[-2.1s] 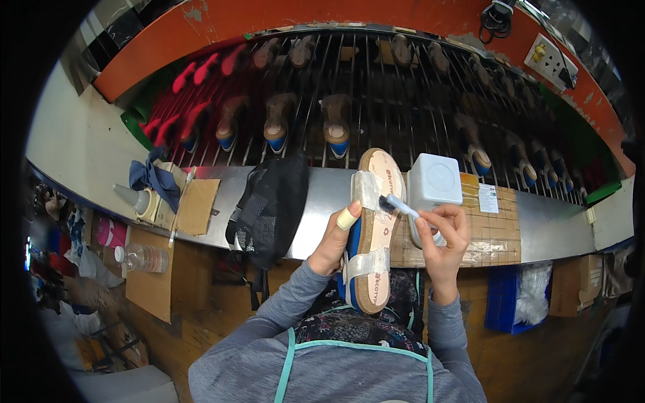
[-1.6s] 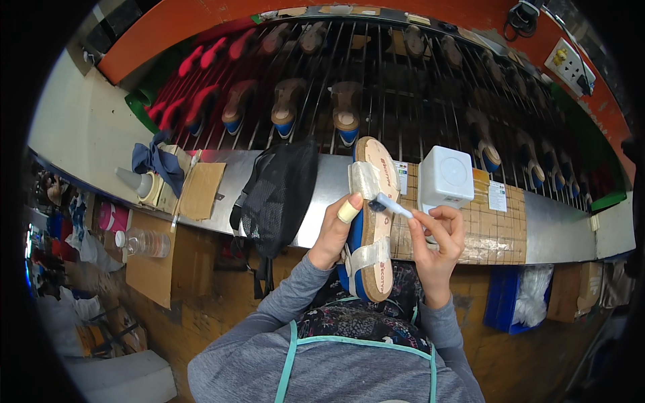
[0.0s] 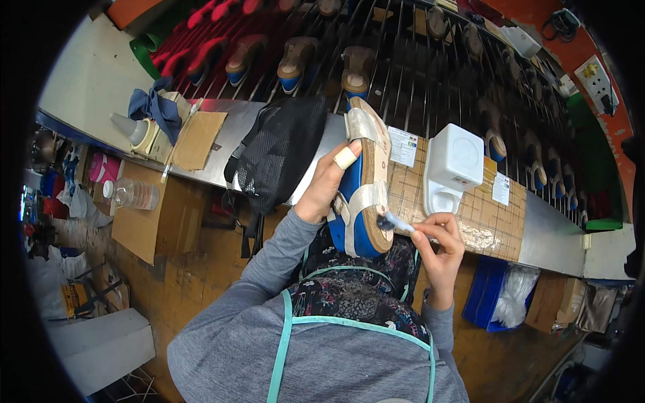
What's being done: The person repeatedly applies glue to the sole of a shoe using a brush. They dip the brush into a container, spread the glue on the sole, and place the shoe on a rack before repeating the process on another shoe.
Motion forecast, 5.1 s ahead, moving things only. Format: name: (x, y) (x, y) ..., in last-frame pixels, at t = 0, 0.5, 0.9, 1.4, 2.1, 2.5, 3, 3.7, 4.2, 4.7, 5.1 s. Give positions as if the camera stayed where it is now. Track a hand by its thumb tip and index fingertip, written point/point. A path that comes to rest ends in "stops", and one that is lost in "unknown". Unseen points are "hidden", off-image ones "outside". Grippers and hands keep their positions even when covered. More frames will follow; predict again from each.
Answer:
glue brush with black bristles: (401, 225) (394, 209) (392, 214) (392, 214) (387, 197) (379, 190) (410, 182) (493, 225) (503, 210) (508, 143) (516, 173)
white-strapped sandal on blue last: (364, 178) (352, 166) (354, 169) (365, 192) (360, 199) (356, 170) (365, 160) (408, 104) (408, 83) stops
left hand: (357, 143)/(370, 143) (348, 141)/(351, 130) (347, 134)/(357, 133) (364, 143)/(389, 156) (346, 159)/(379, 166) (323, 139)/(358, 135) (337, 128)/(375, 139) (377, 93)/(410, 108) (374, 104)/(389, 115) (369, 169)/(396, 177) (374, 173)/(398, 179)
right hand: (413, 230)/(415, 221) (406, 223)/(412, 212) (405, 223)/(410, 211) (402, 217)/(406, 204) (404, 212)/(410, 200) (395, 206)/(402, 194) (435, 194)/(440, 186) (499, 228)/(496, 221) (511, 209)/(503, 207) (492, 146)/(502, 148) (516, 159)/(518, 165)

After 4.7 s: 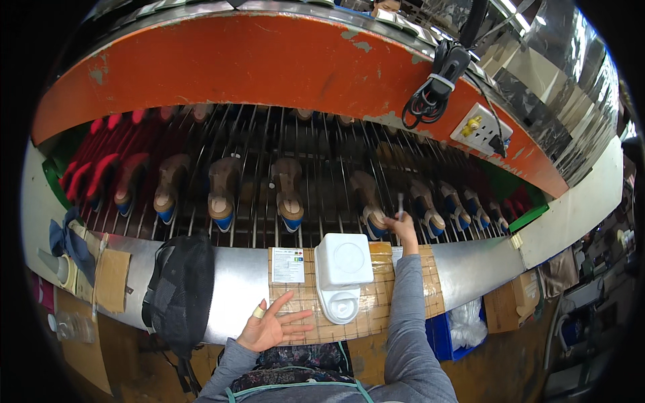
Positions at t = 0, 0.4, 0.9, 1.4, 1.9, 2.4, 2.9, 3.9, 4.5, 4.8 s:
glue brush with black bristles: (400, 209) (416, 232) (398, 224) (422, 227) (444, 215) (485, 232) (378, 332) (361, 311) (356, 305) (326, 328)
white-strapped sandal on blue last: (426, 208) (426, 208) (426, 208) (426, 208) (421, 207) (437, 229) (289, 354) (225, 332) (286, 328) (288, 328)
left hand: (261, 298)/(292, 293) (266, 303)/(294, 296) (265, 305)/(289, 298) (262, 306)/(286, 300) (266, 306)/(289, 299) (275, 310)/(301, 297) (289, 373)/(303, 346) (245, 343)/(206, 317) (282, 316)/(279, 310) (290, 323)/(286, 317)
right hand: (384, 219)/(395, 216) (412, 220)/(416, 223) (380, 225)/(392, 222) (409, 227)/(416, 227) (425, 223)/(439, 223) (465, 234)/(472, 239) (353, 356)/(364, 341) (371, 312)/(374, 314) (365, 318)/(370, 315) (339, 337)/(343, 329)

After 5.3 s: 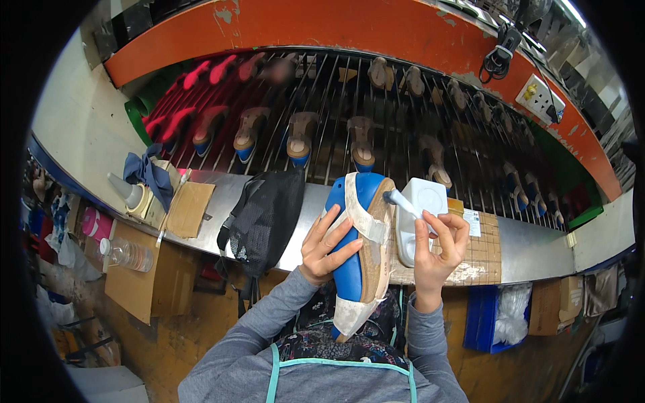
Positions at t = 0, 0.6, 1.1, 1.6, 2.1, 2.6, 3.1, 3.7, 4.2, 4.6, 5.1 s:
glue brush with black bristles: (406, 206) (399, 225) (408, 220) (398, 243) (397, 228) (390, 240) (385, 266) (397, 227) (383, 258) (379, 263) (384, 251)
white-strapped sandal on blue last: (363, 252) (364, 248) (365, 241) (359, 243) (358, 241) (353, 238) (351, 236) (352, 231) (341, 225) (338, 223) (340, 218)
left hand: (358, 251)/(362, 239) (357, 240)/(359, 227) (360, 231)/(364, 220) (355, 232)/(359, 223) (352, 235)/(361, 228) (346, 229)/(353, 221) (347, 224)/(349, 210) (346, 217)/(339, 198) (334, 212)/(322, 192) (335, 211)/(326, 190) (335, 205)/(328, 182)
right hand: (414, 224)/(423, 214) (415, 236)/(420, 226) (424, 227)/(428, 216) (412, 256)/(419, 245) (414, 241)/(422, 230) (406, 249)/(411, 238) (396, 275)/(401, 262) (406, 246)/(408, 237) (391, 268)/(391, 261) (386, 273)/(389, 263) (393, 262)/(398, 252)

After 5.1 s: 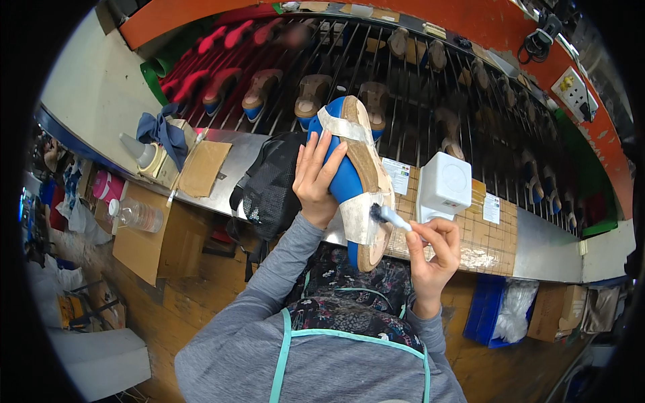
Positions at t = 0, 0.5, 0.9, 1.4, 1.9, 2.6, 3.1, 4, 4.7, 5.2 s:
glue brush with black bristles: (398, 221) (409, 247) (411, 226) (408, 217) (416, 194) (406, 217) (397, 192) (445, 238) (421, 226) (394, 196)
white-strapped sandal on blue last: (356, 181) (371, 176) (371, 176) (370, 175) (385, 186) (381, 222) (376, 232) (322, 216) (371, 214) (364, 218)
left hand: (352, 168)/(346, 143) (365, 165)/(358, 133) (363, 170)/(360, 137) (357, 173)/(355, 139) (373, 207)/(373, 167) (366, 278)/(387, 244) (353, 289)/(385, 260) (282, 169)/(357, 175) (350, 190)/(375, 189) (355, 215)/(363, 195)
right hand: (406, 233)/(412, 223) (414, 252)/(419, 242) (418, 238)/(422, 229) (414, 226)/(419, 216) (423, 204)/(429, 192) (412, 222)/(417, 212) (406, 202)/(409, 191) (453, 244)/(455, 242) (428, 236)/(434, 226) (404, 210)/(410, 198)

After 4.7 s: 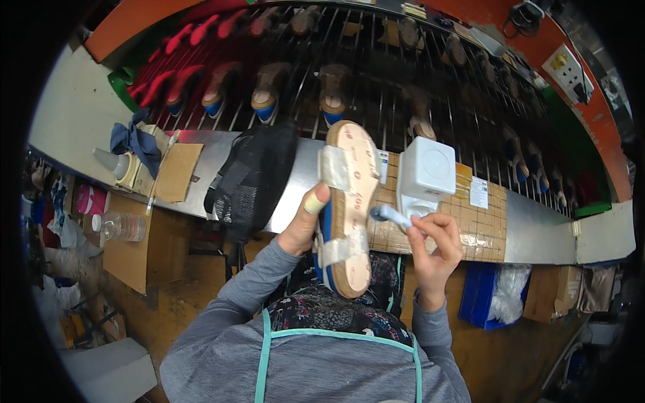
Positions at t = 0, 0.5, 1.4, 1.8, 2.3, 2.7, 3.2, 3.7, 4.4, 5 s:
glue brush with black bristles: (399, 219) (368, 189) (368, 218) (358, 226) (348, 195) (345, 204) (346, 228) (370, 201) (356, 239) (354, 235)
white-strapped sandal on blue last: (346, 209) (338, 214) (337, 215) (328, 209) (321, 211) (316, 203) (315, 193) (328, 202) (308, 203) (311, 205)
left hand: (319, 186)/(350, 180) (325, 214)/(337, 188) (319, 186)/(347, 185) (303, 181)/(333, 176) (302, 194)/(326, 183) (295, 184)/(321, 174) (292, 168)/(318, 160) (309, 172)/(333, 170) (298, 182)/(308, 173) (296, 169)/(315, 171)
right hand: (407, 228)/(413, 218) (380, 204)/(385, 190) (383, 217)/(387, 203) (369, 233)/(371, 224) (365, 214)/(368, 200) (363, 214)/(364, 203) (363, 237)/(365, 226) (380, 219)/(383, 209) (370, 250)/(372, 238) (369, 243)/(369, 230)

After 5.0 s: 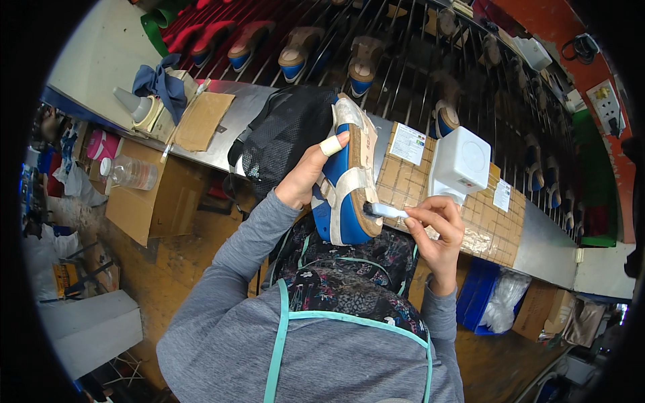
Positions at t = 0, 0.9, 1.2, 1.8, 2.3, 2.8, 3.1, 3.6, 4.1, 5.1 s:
glue brush with black bristles: (391, 212) (366, 215) (378, 219) (418, 156) (441, 196) (497, 213) (542, 205) (520, 150) (542, 159) (560, 224)
white-strapped sandal on blue last: (351, 173) (351, 221) (351, 227) (365, 174) (362, 153) (476, 155) (534, 161) (501, 128) (491, 117) (491, 117)
white-strapped sandal on blue last: (533, 163) (533, 163) (533, 163) (533, 163) (533, 163) (533, 163) (533, 163) (533, 163) (533, 152) (521, 186)
left hand: (344, 133)/(358, 140) (349, 182)/(382, 213) (348, 177)/(391, 215) (336, 143)/(372, 142) (328, 115)/(366, 121) (382, 147)/(413, 157) (368, 157)/(405, 174) (374, 163)/(400, 176) (370, 166)/(394, 178) (394, 183)/(416, 189)
right hand: (404, 222)/(408, 209) (386, 214)/(385, 200) (398, 219)/(400, 205) (431, 179)/(440, 169) (425, 204)/(421, 204) (488, 204)/(484, 187) (529, 181)/(530, 188) (493, 146)/(506, 155) (530, 165)/(539, 168) (539, 221)/(541, 231)

